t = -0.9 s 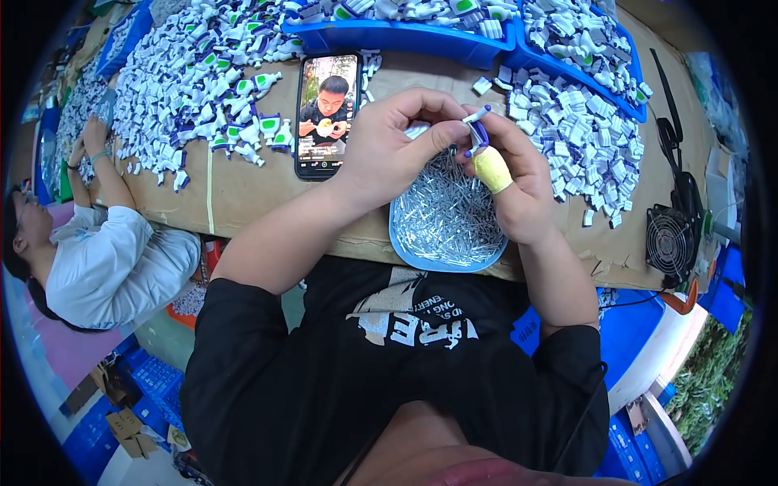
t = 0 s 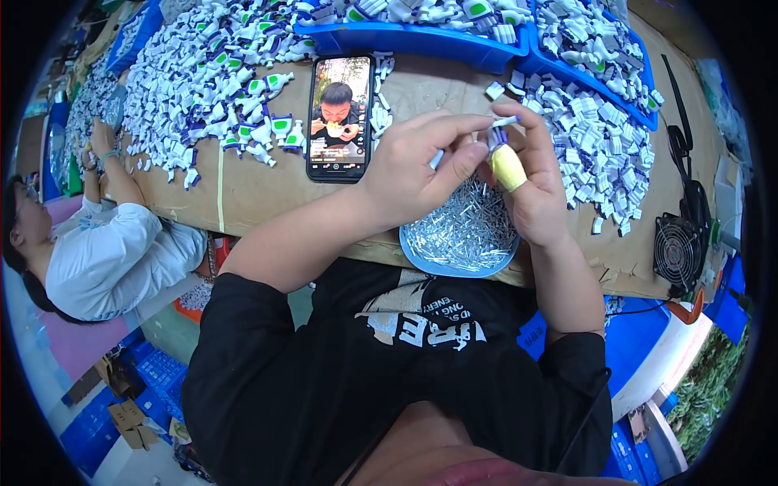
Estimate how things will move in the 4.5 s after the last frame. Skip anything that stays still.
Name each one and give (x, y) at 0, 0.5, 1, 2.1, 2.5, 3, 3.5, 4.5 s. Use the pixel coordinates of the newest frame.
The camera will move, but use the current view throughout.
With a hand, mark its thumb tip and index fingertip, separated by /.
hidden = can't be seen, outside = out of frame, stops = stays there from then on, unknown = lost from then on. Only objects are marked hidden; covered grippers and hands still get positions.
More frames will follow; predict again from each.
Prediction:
purple and white bottle-shaped plastic toy: (498, 135) (501, 140) (511, 133) (507, 143) (495, 150) (494, 156) (492, 170) (503, 165)
small white plastic piece: hidden (302, 52) (434, 131) (456, 107) (473, 140) (474, 143) (471, 158) (486, 164)
left hand: (486, 154)/(485, 132) (310, 66)/(299, 48) (445, 152)/(461, 134) (463, 110)/(463, 156) (467, 120)/(450, 180) (464, 123)/(442, 181) (467, 146)/(433, 191) (476, 153)/(479, 168)
right hand: (497, 159)/(488, 112) (499, 161)/(488, 120) (509, 150)/(509, 104) (515, 169)/(506, 119) (503, 179)/(494, 127) (498, 183)/(491, 132) (496, 191)/(474, 134) (489, 194)/(500, 147)

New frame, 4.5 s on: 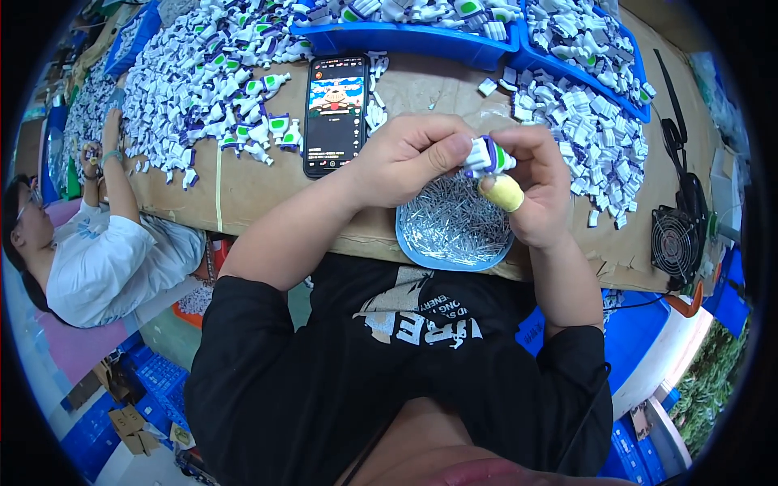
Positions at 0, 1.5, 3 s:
purple and white bottle-shaped plastic toy: (494, 157) (492, 175) (488, 161)
small white plastic piece: (477, 156) (481, 173) (482, 159)
left hand: (467, 145)/(471, 161) (482, 153)/(479, 186) (473, 164)/(474, 165)
right hand: (481, 185)/(490, 139) (460, 216)/(485, 154) (462, 177)/(473, 142)

